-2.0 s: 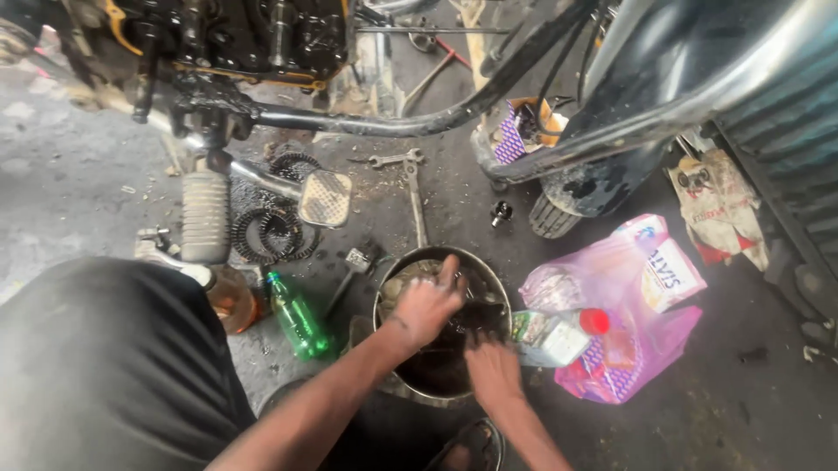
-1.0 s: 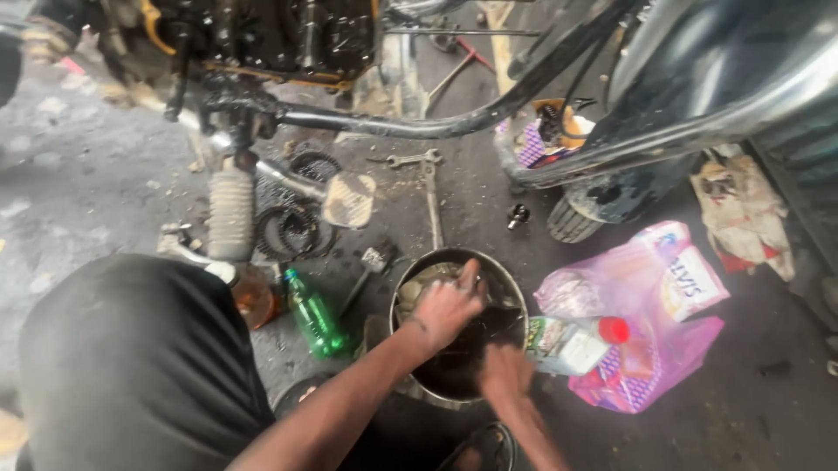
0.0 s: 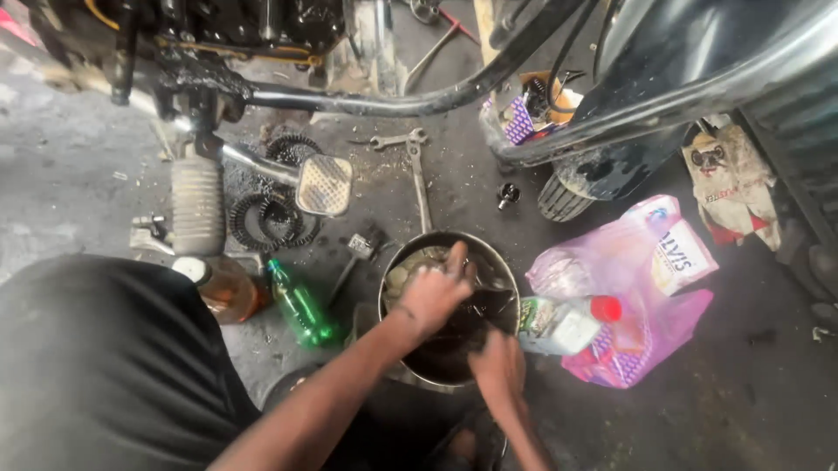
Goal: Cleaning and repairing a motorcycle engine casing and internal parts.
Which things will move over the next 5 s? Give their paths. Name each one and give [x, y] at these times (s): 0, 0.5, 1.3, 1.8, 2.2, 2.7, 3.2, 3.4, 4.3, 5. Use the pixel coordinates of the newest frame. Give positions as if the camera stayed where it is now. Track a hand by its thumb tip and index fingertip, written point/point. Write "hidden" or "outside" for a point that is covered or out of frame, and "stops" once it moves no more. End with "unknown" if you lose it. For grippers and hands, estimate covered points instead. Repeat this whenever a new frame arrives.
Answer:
oily metal engine casing cover: [453, 290] [467, 299] [501, 240] [487, 274] [478, 273] [460, 261] [448, 258] [445, 269] [429, 276] [422, 280]
yellow-handled cleaning brush: hidden [519, 413] [508, 423] [472, 376] [425, 330] [442, 330] [459, 330] [477, 339] hidden hidden
left hand: [452, 292]/[473, 267] [454, 293]/[481, 259] [486, 216]/[505, 196] [486, 230]/[504, 217] [484, 232]/[493, 220] [475, 229]/[481, 221] [457, 233]/[466, 228] [469, 240]/[475, 237] [492, 257]/[494, 264] [493, 261]/[499, 262]
right hand: [475, 350]/[486, 328] [510, 415]/[509, 402] [502, 417]/[504, 404] [466, 366]/[464, 353] [425, 330]/[427, 310] [434, 336]/[435, 314] [466, 338]/[470, 324] [480, 358]/[481, 338] [479, 335]/[490, 307] [468, 329]/[471, 325]

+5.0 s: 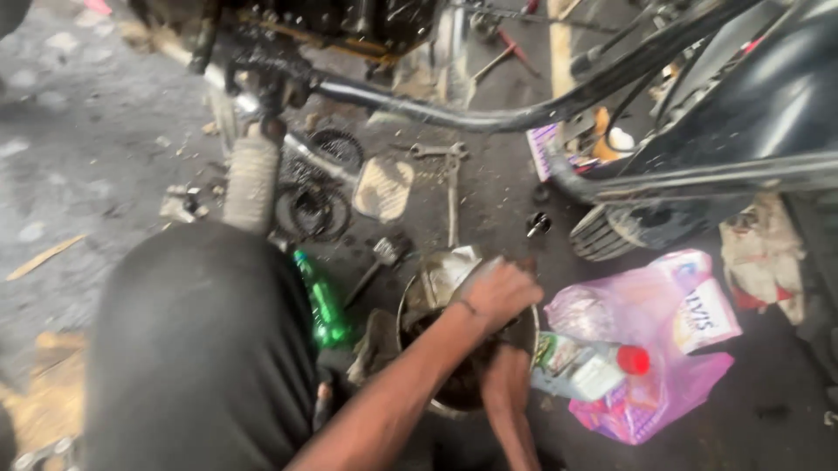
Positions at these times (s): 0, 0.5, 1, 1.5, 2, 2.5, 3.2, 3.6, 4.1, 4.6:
oily metal engine casing cover: [456, 304] [471, 310] [457, 318] [485, 320] [479, 298] [482, 306] [487, 324] [492, 304] [496, 303] [502, 327]
yellow-handled cleaning brush: hidden hidden hidden hidden hidden hidden hidden [480, 360] [500, 350] [496, 360]
left hand: [531, 296]/[536, 297] [525, 306]/[522, 313] [529, 310]/[534, 311] [527, 308]/[534, 309] [557, 306]/[564, 307] [550, 315]/[550, 316] [500, 309]/[527, 291] [548, 321]/[548, 323] [546, 307]/[550, 309] [535, 344]/[560, 260]
right hand: [489, 359]/[492, 354] [502, 343]/[498, 342] [503, 357]/[500, 357] [511, 355]/[505, 340] [489, 374]/[501, 364] [479, 363]/[487, 358] [473, 373]/[485, 362] [484, 361]/[485, 344] [490, 366]/[508, 351] [492, 361]/[510, 353]

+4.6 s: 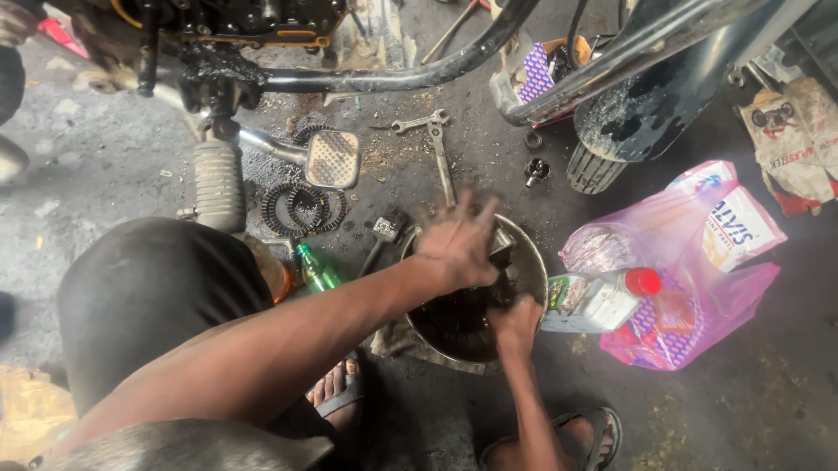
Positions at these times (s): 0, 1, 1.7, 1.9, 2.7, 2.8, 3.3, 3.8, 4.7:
oily metal engine casing cover: [458, 272] [432, 253] [443, 259] [448, 250] [462, 249] stops
yellow-handled cleaning brush: [495, 311] [487, 302] [508, 313] [509, 331] [487, 311] [484, 308] [495, 304] [496, 303] [502, 304]
left hand: [493, 281]/[505, 194] [403, 271]/[402, 210] [427, 248]/[409, 190] [425, 246]/[430, 189] [437, 267]/[433, 198] [430, 270]/[428, 199] [430, 269]/[436, 200] [429, 264]/[444, 201] [422, 262]/[436, 202]
right hand: [490, 313]/[508, 303] [481, 305]/[493, 292] [513, 331]/[520, 315] [509, 351]/[521, 326] [485, 321]/[487, 310] [485, 321]/[491, 315] [487, 324]/[503, 311] [492, 315]/[501, 303] [510, 316]/[508, 308]

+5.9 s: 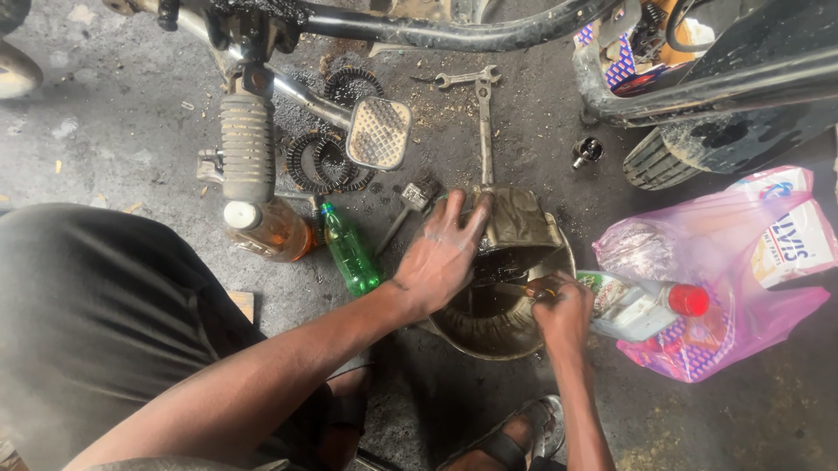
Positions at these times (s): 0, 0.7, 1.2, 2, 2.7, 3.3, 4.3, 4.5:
yellow-handled cleaning brush: [526, 290] [526, 289] [512, 298] [500, 288] [482, 306] [476, 299] [503, 292] [501, 294]
left hand: [454, 253]/[482, 193] [456, 255]/[484, 196] [449, 249]/[467, 183] [460, 238]/[483, 205] [472, 242]/[496, 192] [474, 248]/[497, 199] [475, 243]/[496, 206] [479, 243]/[497, 208]
right hand: [538, 308]/[535, 287] [540, 302]/[534, 283] [525, 302]/[517, 294] [495, 309]/[506, 291] [479, 324]/[491, 308] [474, 322]/[499, 290] [497, 300]/[522, 288] [498, 304]/[524, 284]

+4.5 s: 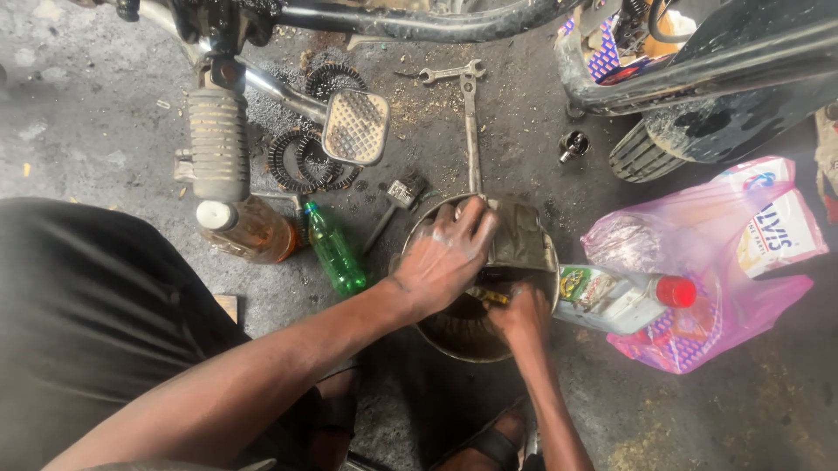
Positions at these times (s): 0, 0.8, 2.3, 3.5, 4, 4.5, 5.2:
oily metal engine casing cover: [492, 251] [492, 256] [486, 253] [487, 254] [491, 254] [488, 258] [450, 249]
yellow-handled cleaning brush: [492, 297] [483, 308] [500, 301] [480, 308] [495, 297] [494, 300] [456, 290]
left hand: [466, 249]/[482, 213] [466, 255]/[485, 217] [459, 264]/[474, 220] [461, 264]/[476, 220] [460, 268]/[476, 222] [459, 275]/[470, 227] [442, 256]/[453, 213]
right hand: [490, 308]/[515, 287] [484, 320]/[504, 313] [487, 325]/[511, 311] [483, 325]/[500, 308] [488, 318]/[511, 303] [484, 317]/[504, 306] [467, 320]/[484, 306]

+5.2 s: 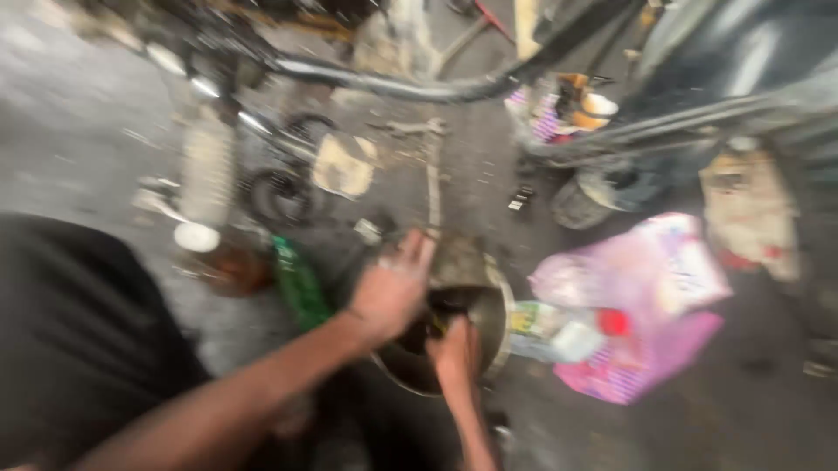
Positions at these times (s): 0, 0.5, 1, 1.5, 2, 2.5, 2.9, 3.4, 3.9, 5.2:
oily metal engine casing cover: [440, 280] [475, 288] [476, 285] [476, 288] [474, 288] [469, 294] [474, 294] [466, 275] [472, 270] [468, 279]
yellow-handled cleaning brush: [439, 323] [466, 345] [479, 342] [485, 339] [478, 336] [458, 344] [481, 330] [450, 342] [446, 323] [435, 351]
left hand: [432, 286]/[443, 247] [441, 296]/[456, 251] [444, 303]/[458, 258] [449, 297]/[461, 260] [452, 300]/[464, 262] [450, 309]/[468, 263] [444, 313]/[460, 266] [439, 291]/[437, 239] [438, 292]/[438, 241] [419, 287]/[426, 221]
right hand: [449, 352]/[465, 339] [458, 347]/[468, 337] [475, 357]/[494, 351] [471, 351]/[487, 347] [463, 355]/[481, 344] [445, 363]/[456, 335] [470, 352]/[474, 342] [437, 376]/[433, 351] [437, 351]/[436, 347] [436, 365]/[426, 339]

